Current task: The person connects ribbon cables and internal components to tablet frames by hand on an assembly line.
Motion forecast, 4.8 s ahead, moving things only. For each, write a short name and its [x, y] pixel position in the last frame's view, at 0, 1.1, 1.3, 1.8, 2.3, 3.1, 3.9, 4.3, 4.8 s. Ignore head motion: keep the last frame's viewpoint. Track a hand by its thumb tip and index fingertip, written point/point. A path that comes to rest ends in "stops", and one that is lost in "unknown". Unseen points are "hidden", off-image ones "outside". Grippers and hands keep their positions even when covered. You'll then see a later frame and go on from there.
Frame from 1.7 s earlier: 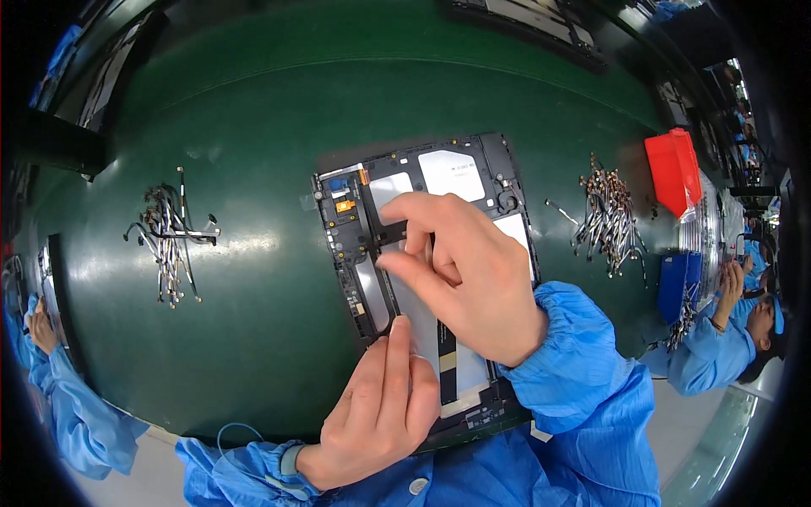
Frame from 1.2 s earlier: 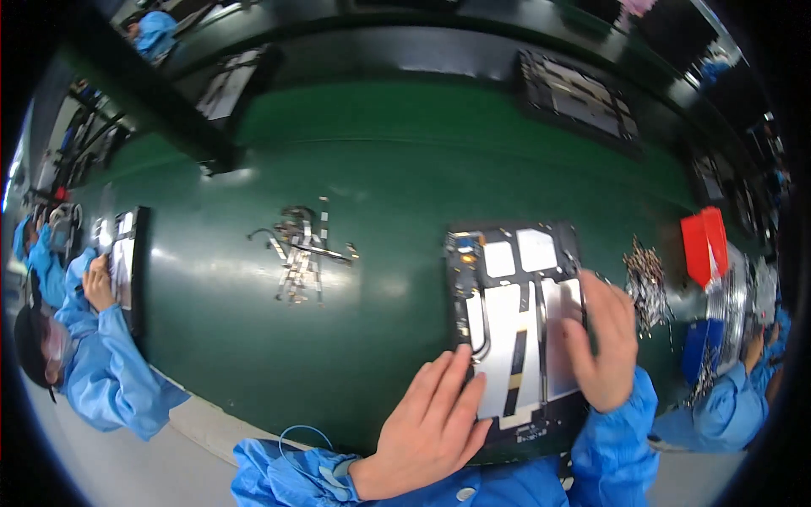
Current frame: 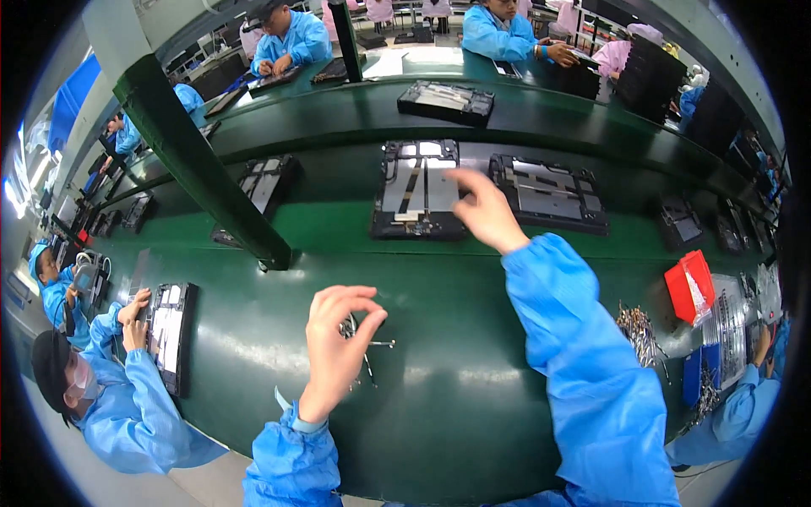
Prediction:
black tablet frame on tray: [547, 193] [547, 193] [547, 193] [547, 193] [547, 193] [527, 283] [520, 385] stops
thin black ribbon cable: hidden [565, 411] [581, 392] [588, 382] [441, 185] hidden [503, 413] [489, 399] [490, 399]
left hand: [380, 316]/[374, 310] [553, 422]/[561, 412] [559, 424]/[571, 405] [563, 418]/[583, 388] [445, 205]/[449, 195] [540, 371]/[551, 384] [486, 473]/[489, 458] [480, 435]/[473, 415] [474, 429]/[469, 407]
right hand: [456, 205]/[447, 173] [566, 418]/[567, 397] [579, 411]/[584, 395] [587, 401]/[599, 389] [687, 287]/[691, 290] [551, 231]/[531, 197] [509, 418]/[496, 405] [496, 401]/[489, 387] [496, 404]/[492, 391]

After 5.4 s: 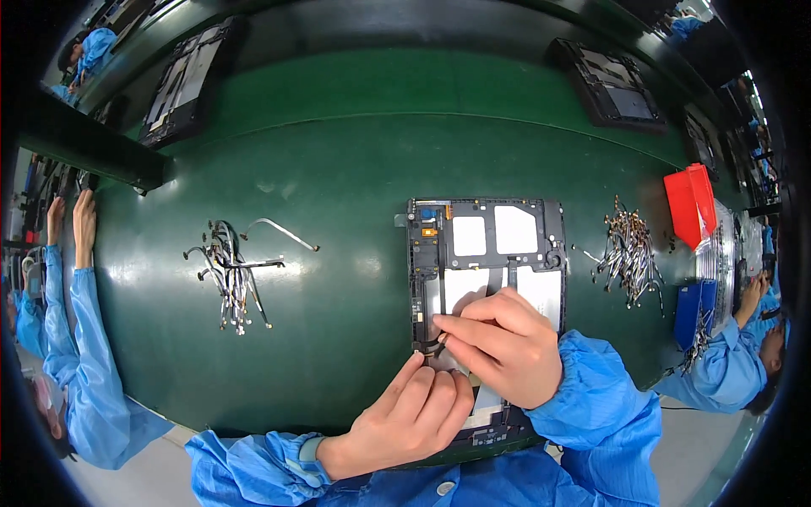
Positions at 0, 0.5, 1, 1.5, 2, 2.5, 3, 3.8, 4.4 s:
black tablet frame on tray: [487, 317] [487, 317] [487, 317] [487, 317] [487, 317] [487, 317] [468, 285] [310, 34] [300, 21]
thin black ribbon cable: [437, 343] [447, 330] [444, 326] [443, 323] [441, 324] [430, 319] [405, 296] hidden hidden
left hand: [446, 393]/[450, 380] [447, 388]/[442, 366] [444, 379]/[436, 375] [440, 375]/[436, 378] [439, 377]/[435, 376] [432, 384]/[428, 370] [385, 369]/[372, 320] [233, 242]/[225, 240] [467, 360]/[482, 295]
right hand: [452, 341]/[446, 324] [460, 326]/[457, 305] [452, 307]/[451, 292] [452, 305]/[450, 292] [449, 297]/[453, 278] [469, 311]/[452, 269] [551, 309]/[590, 220] [356, 35]/[368, 11] [521, 344]/[513, 337]

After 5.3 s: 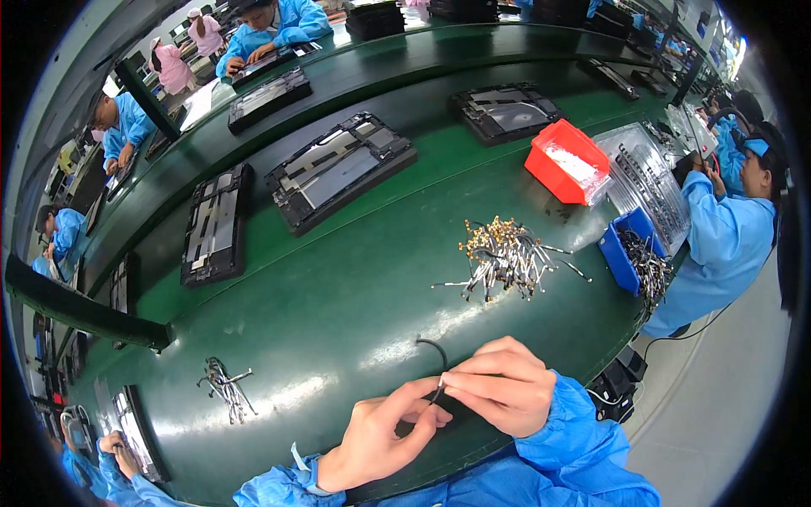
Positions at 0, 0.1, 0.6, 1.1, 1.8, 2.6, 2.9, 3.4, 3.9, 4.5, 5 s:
black tablet frame on tray: [340, 170] [340, 170] [340, 170] [324, 169] [393, 376] stops
thin black ribbon cable: [442, 365] [430, 368] [271, 217] [324, 313] [439, 461] [364, 403] [361, 405] [361, 405] [367, 403] [364, 392] [358, 390]
left hand: [433, 412]/[439, 384] [434, 414]/[440, 386] [280, 260]/[287, 237] [297, 200]/[299, 192] [440, 484]/[451, 469] [356, 446]/[343, 426] [358, 440]/[347, 420] [348, 444]/[351, 428] [397, 438]/[384, 430] [402, 436]/[374, 425] [399, 435]/[374, 428]
right hand: [453, 391]/[449, 375] [449, 395]/[445, 379] [585, 166]/[588, 162] [379, 157]/[381, 134] [427, 322]/[371, 315] [366, 402]/[369, 400] [368, 406]/[374, 405] [369, 407]/[372, 405] [368, 401]/[361, 390] [362, 382]/[359, 374] [354, 378]/[346, 370]

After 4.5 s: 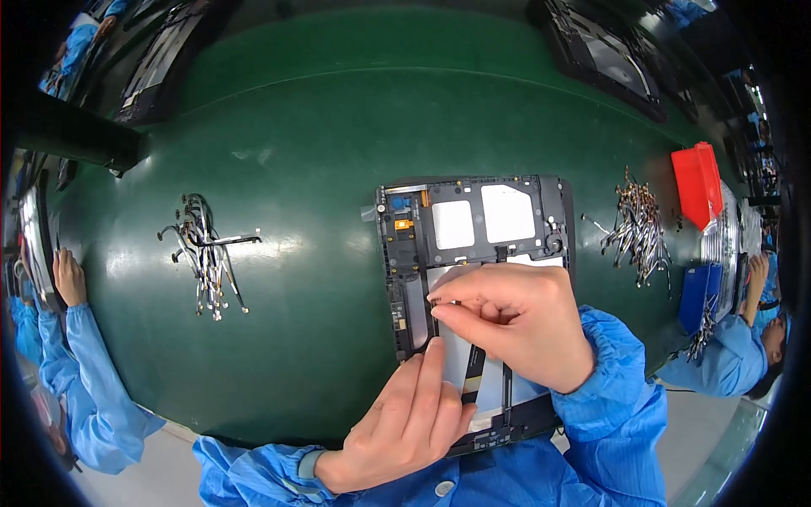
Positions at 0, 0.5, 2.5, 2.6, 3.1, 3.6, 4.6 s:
black tablet frame on tray: [479, 308] [479, 308] [479, 308] [485, 313] [388, 121] [274, 13] outside
thin black ribbon cable: [435, 327] [431, 323] [407, 319] [428, 327] hidden hidden hidden
thin black ribbon cable: hidden hidden hidden hidden hidden [215, 232] [483, 312]
left hand: [458, 401]/[428, 377] [454, 398]/[427, 382] [434, 408]/[413, 380] [409, 405]/[372, 353] [239, 257]/[237, 230] [194, 232]/[192, 224] [362, 329]/[374, 324]
right hand: [446, 315]/[445, 301] [442, 308]/[436, 293] [530, 307]/[534, 249] [574, 317]/[590, 263] [475, 98]/[509, 26] outside [453, 383]/[441, 332]

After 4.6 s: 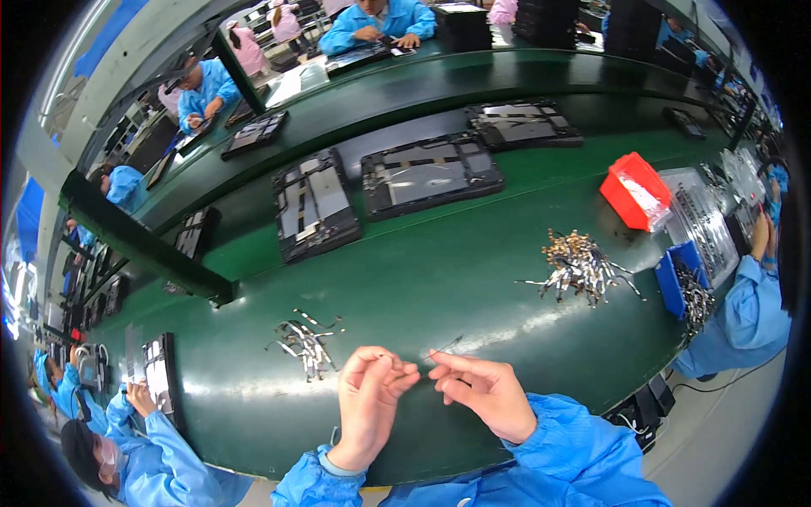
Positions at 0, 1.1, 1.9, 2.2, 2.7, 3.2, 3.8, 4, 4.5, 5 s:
black tablet frame on tray: [431, 174] [431, 174] [431, 174] [431, 174] [431, 174] [431, 174] [370, 192] [371, 189] [508, 348] [511, 357]
black tablet frame on tray: [522, 124] [522, 124] [522, 124] [522, 124] [522, 124] [486, 128] [512, 136] stops
thin black ribbon cable: [446, 347] [514, 331] [523, 348] [511, 358] [371, 234] [318, 218] [323, 214] [345, 249] [456, 406] [499, 396]
left hand: [381, 359]/[386, 356] [493, 384]/[501, 372] [507, 399]/[520, 369] [503, 396]/[524, 364] [357, 276]/[375, 255] [316, 237]/[326, 226] [319, 229]/[328, 225] [317, 220]/[328, 214] [435, 446]/[451, 422] [488, 445]/[496, 426]
right hand: [439, 391]/[426, 363] [514, 336]/[513, 335] [533, 366]/[538, 347] [525, 376]/[528, 357] [657, 217]/[664, 217] [442, 135]/[439, 131] [430, 184]/[424, 158] [409, 189]/[413, 154] [525, 276]/[481, 254] [528, 420]/[496, 417]

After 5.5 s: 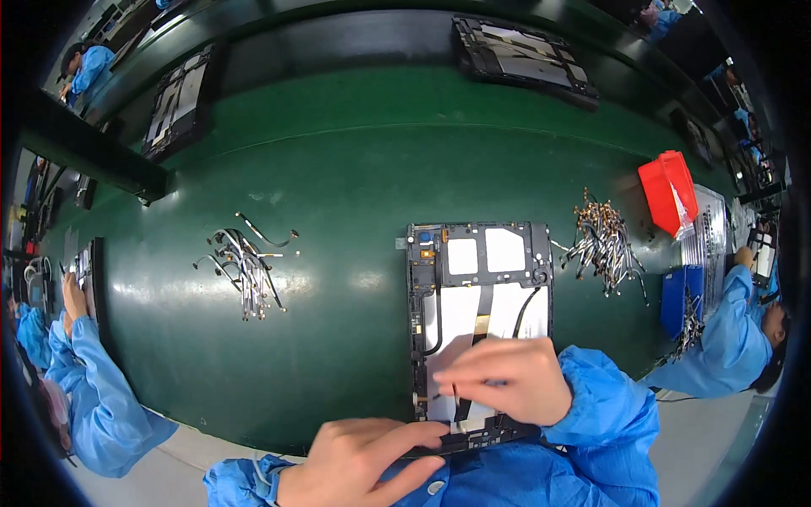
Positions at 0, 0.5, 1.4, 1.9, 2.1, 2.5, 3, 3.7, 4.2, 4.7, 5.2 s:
black tablet frame on tray: [480, 332] [480, 332] [480, 332] [480, 332] [480, 332] [480, 332] [480, 332] [476, 332] [589, 92] [552, 54] [387, 48]
black tablet frame on tray: [525, 57] [525, 57] [525, 57] [525, 57] [525, 57] [525, 57] [525, 57] [525, 57] [525, 57] [367, 51] [368, 259]
thin black ribbon cable: [450, 395] [436, 355] [436, 358] [445, 341] [443, 335] [440, 335] [433, 336] [433, 332] hidden hidden hidden
left hand: [432, 459]/[445, 432] [413, 403]/[408, 374] [444, 397]/[439, 393] [451, 392]/[432, 390] [451, 391]/[431, 394] [455, 392]/[433, 389] [442, 385]/[424, 394] [427, 412]/[400, 360] [319, 77]/[302, 80] [325, 69]/[304, 73] [380, 377]/[380, 357]
right hand: [462, 395]/[440, 384] [440, 348]/[437, 337] [445, 353]/[441, 339] [452, 334]/[447, 318] [449, 327]/[446, 310] [450, 319]/[445, 306] [455, 339]/[444, 309] [534, 365]/[556, 316] [647, 96]/[647, 52] [605, 67]/[601, 47] [429, 44]/[435, 26]

